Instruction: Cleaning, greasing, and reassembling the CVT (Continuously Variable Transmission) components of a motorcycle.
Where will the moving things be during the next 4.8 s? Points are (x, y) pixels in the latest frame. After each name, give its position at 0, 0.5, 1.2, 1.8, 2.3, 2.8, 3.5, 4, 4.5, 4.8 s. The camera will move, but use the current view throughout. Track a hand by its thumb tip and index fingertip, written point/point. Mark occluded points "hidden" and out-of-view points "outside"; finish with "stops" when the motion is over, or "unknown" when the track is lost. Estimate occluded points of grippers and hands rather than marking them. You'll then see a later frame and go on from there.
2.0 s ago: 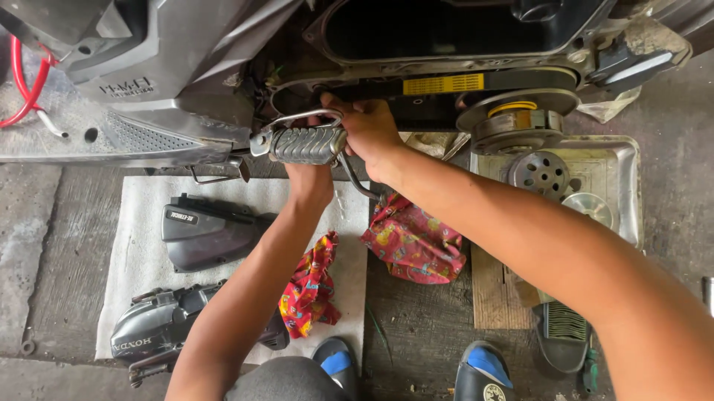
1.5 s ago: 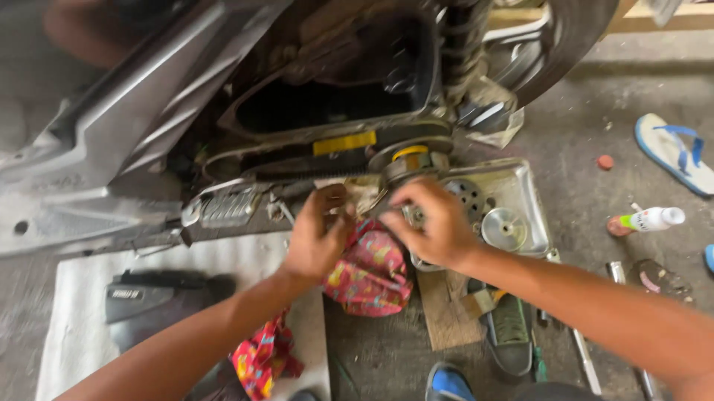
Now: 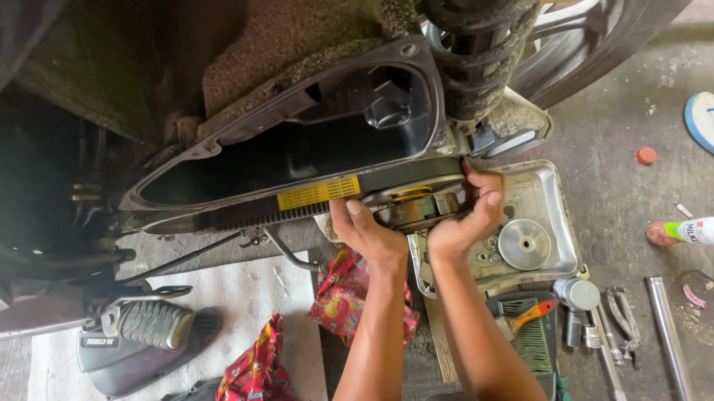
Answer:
round clutch and driven pulley assembly: (417, 204) (418, 197) (416, 199) (413, 199) (417, 201) (409, 201) (415, 200) (407, 209) (409, 192) (417, 185)
left hand: (351, 204)/(357, 173) (350, 188)/(362, 185) (344, 198)/(355, 187) (347, 208)/(370, 188) (334, 192)/(358, 190) (343, 208)/(370, 191) (345, 200)/(368, 188) (341, 178)/(312, 204) (359, 170)/(341, 193) (361, 177)/(356, 199)
right hand: (499, 195)/(461, 178) (488, 179)/(478, 188) (487, 185)/(459, 182) (467, 176)/(460, 159) (499, 185)/(464, 189) (473, 178)/(451, 166) (483, 184)/(450, 178) (436, 187)/(420, 175) (437, 194)/(419, 172) (479, 172)/(452, 162)

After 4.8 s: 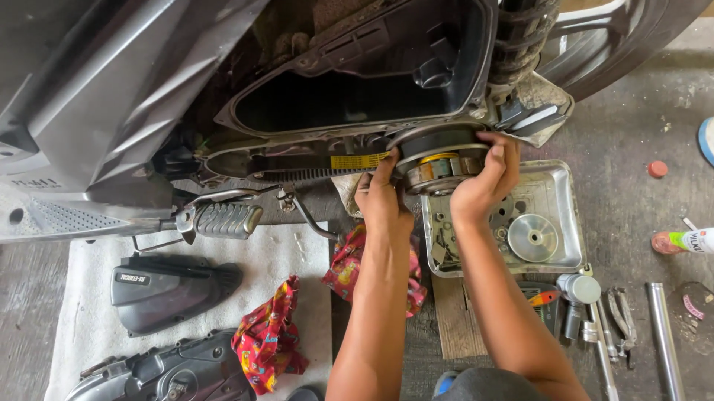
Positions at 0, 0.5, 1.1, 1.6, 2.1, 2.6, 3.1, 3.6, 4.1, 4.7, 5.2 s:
black toothed drive belt with yellow label: (346, 167) (334, 158) (334, 158) (334, 158) (336, 174) (334, 174) (323, 146) (326, 145) (323, 142) (321, 158) (307, 164)
round clutch and driven pulley assembly: (440, 164) (433, 175) (435, 174) (434, 169) (429, 178) (432, 182) (439, 164) (431, 162) (430, 144) (432, 146) (425, 140)
left hand: (391, 150)/(384, 171) (367, 173)/(349, 187) (381, 168)/(389, 166) (411, 139)/(372, 151) (324, 152)/(293, 195) (308, 167)/(301, 192) (283, 139)/(294, 160) (284, 137)/(292, 154) (280, 137)/(288, 155) (270, 136)/(267, 168) (259, 145)/(279, 150)
right hand: (499, 151)/(475, 142) (486, 147)/(468, 152) (505, 156)/(466, 152) (493, 146)/(470, 156) (447, 156)/(461, 146) (377, 252)/(388, 249) (397, 172)/(483, 148) (384, 173)/(480, 156) (391, 162)/(470, 146) (393, 166)/(468, 153) (352, 194)/(358, 190)

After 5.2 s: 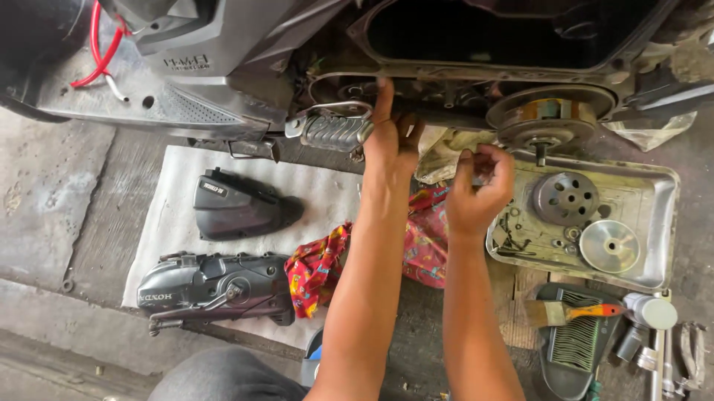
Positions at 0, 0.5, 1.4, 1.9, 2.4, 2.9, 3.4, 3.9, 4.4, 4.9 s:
black toothed drive belt with yellow label: (422, 114) (422, 113) (452, 108) stops
small metal washer: hidden hidden hidden hidden hidden hidden (600, 250) (496, 218) (408, 159) hidden
left hand: (383, 84)/(391, 97) (359, 71)/(362, 97) (348, 138)/(410, 160) (369, 261)/(373, 229) (356, 251)/(363, 221) (366, 258)/(375, 230) (394, 255)/(399, 229) (489, 229)/(490, 221) (403, 158)/(403, 161) (354, 116)/(362, 120)
right hand: (467, 151)/(475, 148) (456, 161)/(456, 163) (351, 218)/(354, 164) (551, 214)/(560, 210) (599, 265)/(591, 259) (582, 255)/(591, 244) (607, 247)/(594, 247) (500, 227)/(501, 217) (414, 169)/(414, 163) (375, 112)/(374, 112)

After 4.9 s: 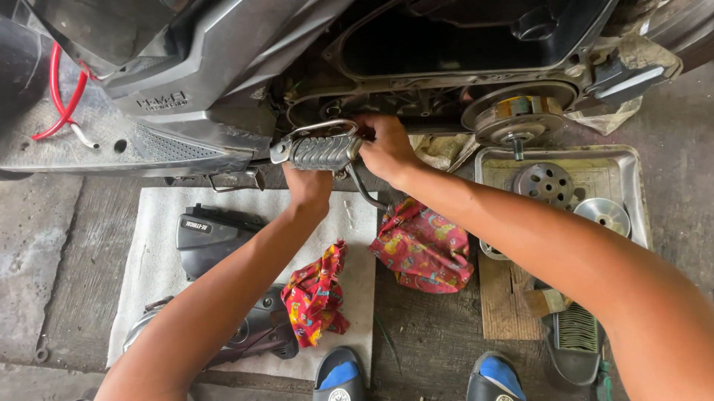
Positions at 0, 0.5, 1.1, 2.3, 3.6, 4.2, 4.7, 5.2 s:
silver finned drive pulley face: (602, 218) (602, 218) (602, 218) (602, 218) (613, 220) (643, 221) (622, 275) (601, 247)
left hand: (325, 140)/(333, 143) (326, 143)/(305, 132) (330, 138)/(325, 141) (391, 169)/(398, 185) (460, 206)/(464, 205) (546, 225)/(546, 211) (618, 288)/(641, 269) (583, 253)/(565, 222)
right hand: (344, 134)/(343, 134) (338, 118)/(340, 111) (347, 119)/(343, 115) (475, 235)/(481, 245) (615, 224)/(627, 201) (638, 216)/(639, 205) (648, 255)/(605, 255) (613, 262)/(614, 250)

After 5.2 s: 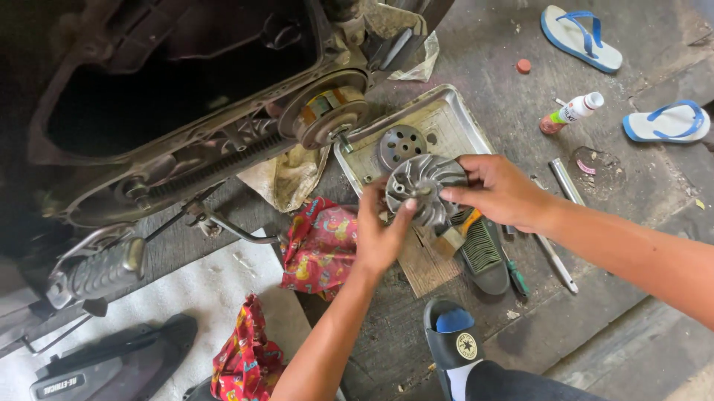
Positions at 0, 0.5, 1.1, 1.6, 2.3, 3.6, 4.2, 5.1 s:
black toothed drive belt with yellow label: (212, 170) (212, 170) (212, 170) (212, 170) (212, 170) (212, 170) (212, 170) (198, 153)
silver finned drive pulley face: (426, 189) (339, 143) (191, 192) (160, 206) (140, 219) (127, 209) (107, 207) (116, 197)
left hand: (416, 202)/(393, 181) (329, 150)/(306, 131) (222, 197)/(180, 206) (191, 202)/(147, 233) (173, 208)/(115, 243) (173, 207)/(145, 205) (150, 196)/(139, 211) (138, 141)/(186, 145)
right hand: (442, 196)/(440, 184) (388, 138)/(402, 120) (235, 187)/(237, 167) (200, 201)/(201, 182) (185, 215)/(185, 200) (189, 201)/(183, 182) (232, 166)/(230, 158) (213, 100)/(228, 104)

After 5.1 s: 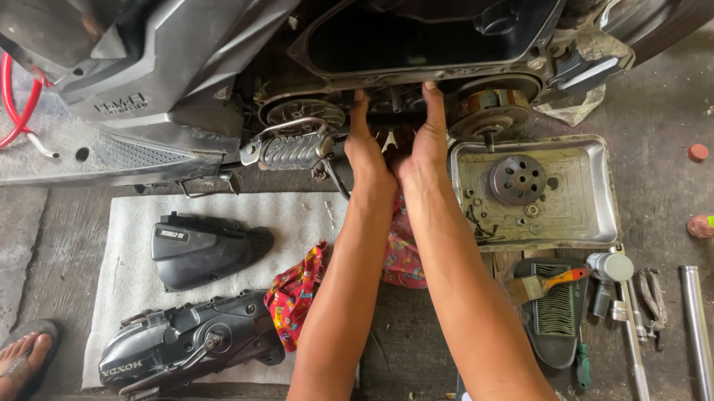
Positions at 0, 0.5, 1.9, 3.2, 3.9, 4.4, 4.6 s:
black toothed drive belt with yellow label: (393, 109) (393, 111) (379, 99) (382, 96) (389, 96) (395, 98) (396, 100)
left hand: (359, 80)/(364, 100) (358, 88)/(370, 112) (341, 117)/(279, 132) (328, 119)/(302, 126) (331, 119)/(291, 125) (345, 111)/(298, 126) (349, 112)/(296, 127)
right hand: (423, 72)/(414, 81) (424, 72)/(409, 83) (399, 89)/(384, 99) (349, 92)/(340, 109) (343, 93)/(337, 117) (338, 96)/(338, 113) (343, 94)/(343, 109)

